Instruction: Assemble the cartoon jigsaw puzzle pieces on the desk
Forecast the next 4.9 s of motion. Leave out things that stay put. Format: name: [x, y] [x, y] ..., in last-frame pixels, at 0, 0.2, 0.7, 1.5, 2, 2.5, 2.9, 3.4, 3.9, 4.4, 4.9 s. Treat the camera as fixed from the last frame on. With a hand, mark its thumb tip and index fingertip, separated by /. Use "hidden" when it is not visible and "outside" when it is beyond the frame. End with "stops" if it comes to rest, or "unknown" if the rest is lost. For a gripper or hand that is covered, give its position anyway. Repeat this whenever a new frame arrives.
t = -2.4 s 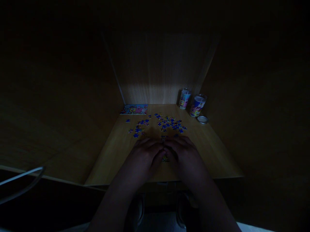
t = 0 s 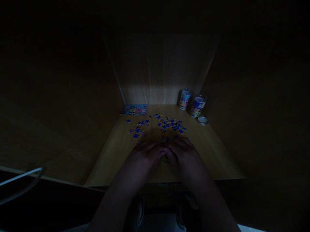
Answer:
left hand: [162, 155]/[165, 154] [162, 154]/[165, 154] [165, 156]/[166, 154] [161, 150]/[163, 149] [154, 138]/[164, 129] [151, 140]/[153, 146] [143, 150]/[155, 147] [150, 149]/[150, 151] [150, 150]/[147, 148] [148, 145]/[150, 145] [151, 148]/[155, 147]
right hand: [165, 150]/[164, 152] [165, 150]/[164, 153] [166, 150]/[164, 153] [171, 148]/[165, 148] [171, 150]/[165, 148] [171, 150]/[165, 149] [170, 154]/[161, 153] [171, 155]/[160, 153] [170, 157]/[159, 154] [168, 160]/[156, 155] [168, 160]/[157, 157]

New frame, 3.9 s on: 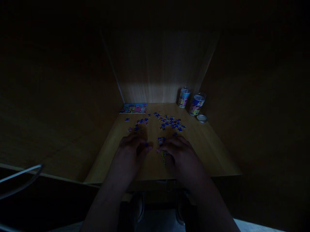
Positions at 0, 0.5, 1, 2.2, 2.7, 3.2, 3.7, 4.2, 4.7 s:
blue and pink jigsaw piece: [147, 145] [149, 144] [153, 146] [155, 148] hidden hidden hidden hidden hidden
left hand: [149, 148]/[146, 146] [147, 143]/[149, 143] [150, 146]/[154, 145] [153, 148]/[157, 151] [155, 151]/[160, 151] [156, 149]/[162, 145] [157, 151]/[162, 149] stops
right hand: [169, 155]/[158, 152] [167, 158]/[155, 153] [166, 158]/[156, 154] [166, 158]/[156, 156] [166, 157]/[156, 155] [165, 153]/[157, 151] [164, 150]/[159, 152] stops

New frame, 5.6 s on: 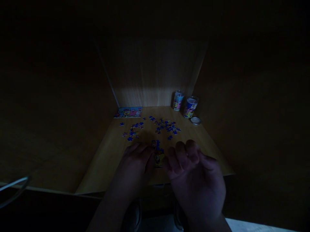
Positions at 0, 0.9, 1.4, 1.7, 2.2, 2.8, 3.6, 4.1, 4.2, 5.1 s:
left hand: [152, 155]/[157, 156] [152, 155]/[156, 155] [152, 155]/[157, 153] [152, 155]/[157, 155] [156, 160]/[166, 151] [160, 168]/[171, 153] [160, 180]/[168, 165] [159, 179]/[167, 167] [159, 179]/[167, 168] [159, 174]/[167, 156]
right hand: [198, 151]/[196, 168] [211, 149]/[209, 171] [203, 146]/[205, 166] [179, 144]/[179, 157] [175, 142]/[173, 156] [170, 147]/[171, 158] [165, 156]/[171, 162] [165, 157]/[171, 162] [164, 158]/[170, 162] [167, 150]/[170, 162]

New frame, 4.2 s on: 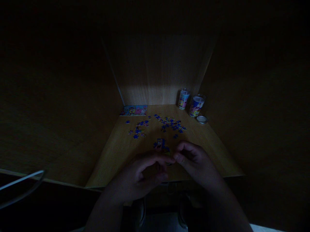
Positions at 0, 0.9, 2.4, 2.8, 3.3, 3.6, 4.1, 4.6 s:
left hand: [166, 176]/[174, 166] [166, 171]/[174, 154] [164, 170]/[171, 156] [165, 170]/[170, 157] [164, 168]/[169, 157] [164, 169]/[169, 157] [167, 172]/[173, 163] [163, 165]/[168, 154]
right hand: [171, 155]/[177, 160] [174, 148]/[176, 160] [172, 150]/[176, 161] [171, 151]/[177, 162] [171, 152]/[176, 161] [171, 150]/[177, 161] [169, 152]/[175, 162] [172, 149]/[176, 161]

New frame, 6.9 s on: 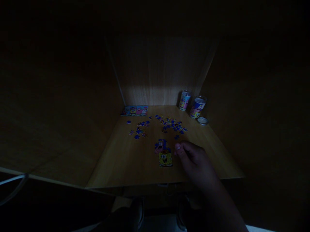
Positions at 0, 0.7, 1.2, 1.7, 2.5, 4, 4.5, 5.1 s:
right hand: [176, 146]/[178, 158] [178, 147]/[174, 151] [177, 154]/[173, 154] [175, 158]/[173, 155] [176, 159]/[176, 160] [177, 157]/[175, 158] [177, 157]/[174, 158] [174, 152]/[172, 157]

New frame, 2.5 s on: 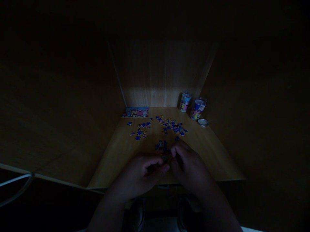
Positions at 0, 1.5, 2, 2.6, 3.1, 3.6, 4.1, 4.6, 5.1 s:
right hand: [177, 160]/[176, 161] [177, 158]/[175, 159] [177, 158]/[174, 159] [174, 153]/[173, 158] [176, 155]/[175, 158] [176, 153]/[174, 157] [177, 158]/[175, 158] [175, 152]/[174, 157] [182, 151]/[179, 151]

